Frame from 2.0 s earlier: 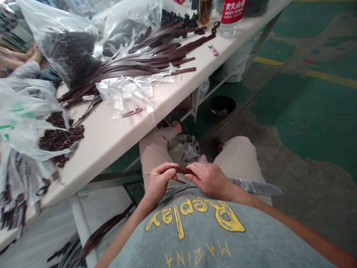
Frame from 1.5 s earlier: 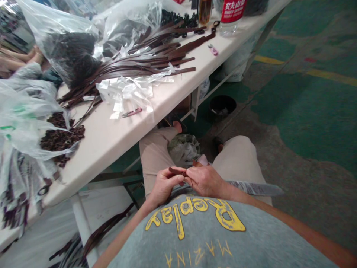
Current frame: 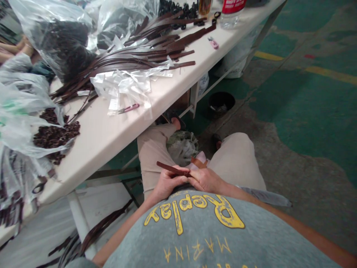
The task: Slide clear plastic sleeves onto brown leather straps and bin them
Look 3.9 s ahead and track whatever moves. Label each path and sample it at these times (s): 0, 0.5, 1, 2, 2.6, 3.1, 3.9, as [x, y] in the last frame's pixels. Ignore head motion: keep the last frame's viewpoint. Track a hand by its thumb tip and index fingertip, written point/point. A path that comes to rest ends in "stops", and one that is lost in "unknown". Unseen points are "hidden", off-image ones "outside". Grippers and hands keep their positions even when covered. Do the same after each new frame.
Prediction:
brown leather strap in clear sleeve: [223, 186] [223, 185] [209, 173] [254, 125] [207, 161] [202, 167] [207, 174]
left hand: [186, 178]/[187, 171] [186, 178]/[186, 171] [179, 166]/[180, 162] [201, 172]/[201, 157] [181, 154]/[184, 164] [202, 170]/[199, 174] [183, 159]/[186, 162]
right hand: [186, 178]/[187, 178] [186, 177]/[187, 175] [216, 181]/[214, 168] [295, 108]/[295, 101] [226, 169]/[223, 156] [203, 172]/[209, 181] [212, 170]/[213, 178]

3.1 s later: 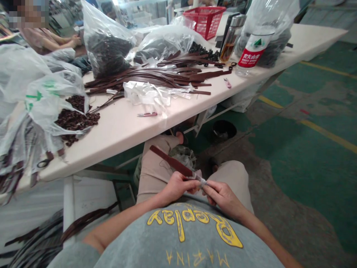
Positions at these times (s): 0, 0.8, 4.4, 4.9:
brown leather strap in clear sleeve: [201, 182] [204, 189] hidden [187, 176]
left hand: [202, 183]/[197, 187] [186, 170]/[187, 174] [71, 145]/[72, 141] [98, 141]/[100, 137]
right hand: [202, 186]/[205, 196] [210, 186]/[209, 194] unknown

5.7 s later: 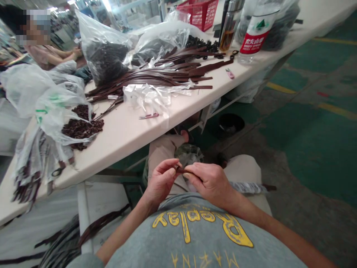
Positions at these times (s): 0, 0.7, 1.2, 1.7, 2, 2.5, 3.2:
brown leather strap in clear sleeve: [232, 185] [230, 185] [235, 198] [235, 201] [237, 201] [231, 204] [226, 204]
small brown leather loop: [177, 168] [185, 171] hidden hidden hidden hidden [190, 177]
left hand: [175, 170]/[175, 162] [182, 174]/[181, 168] [181, 175]/[180, 170] [186, 181]/[184, 174] [184, 175]/[182, 170] [191, 183]/[189, 175] [189, 180]/[187, 174]
right hand: [186, 174]/[183, 176] [188, 176]/[189, 176] [190, 178]/[196, 182] [188, 183]/[193, 189] [191, 186]/[194, 182] [193, 186]/[196, 188] [195, 187]/[197, 187]

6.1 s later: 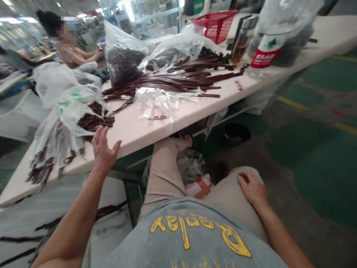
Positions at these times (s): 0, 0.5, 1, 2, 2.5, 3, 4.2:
left hand: [121, 142]/[107, 128] [141, 124]/[132, 116] [144, 124]/[135, 117] [145, 124]/[136, 118] [147, 125]/[137, 118] stops
right hand: [240, 177]/[239, 176] [243, 171]/[243, 169] [242, 165]/[241, 164] [242, 163]/[242, 162] [213, 149]/[214, 150] unknown

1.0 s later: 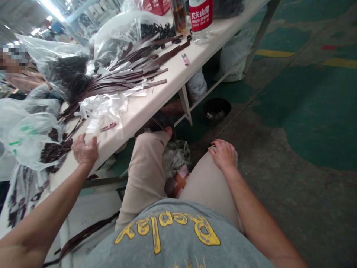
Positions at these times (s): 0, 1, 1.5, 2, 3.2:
right hand: [211, 147]/[211, 145] [211, 144]/[212, 143] [189, 136]/[191, 136] unknown

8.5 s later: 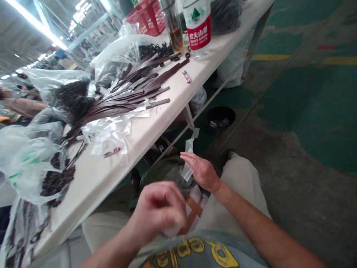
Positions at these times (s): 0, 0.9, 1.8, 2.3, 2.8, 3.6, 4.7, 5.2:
clear plastic sleeve: [189, 156] [143, 204] [125, 187] [130, 183] [135, 179] [127, 183] [146, 203] [127, 194]
brown leather strap: hidden hidden hidden hidden [117, 90] [145, 142] [176, 213] [152, 220]
right hand: [190, 163]/[179, 156] [146, 198]/[138, 193] [130, 110]/[131, 107] [117, 105]/[119, 101] [114, 92]/[123, 93] [160, 167]/[168, 159] [172, 220]/[174, 220] [150, 230]/[162, 237]

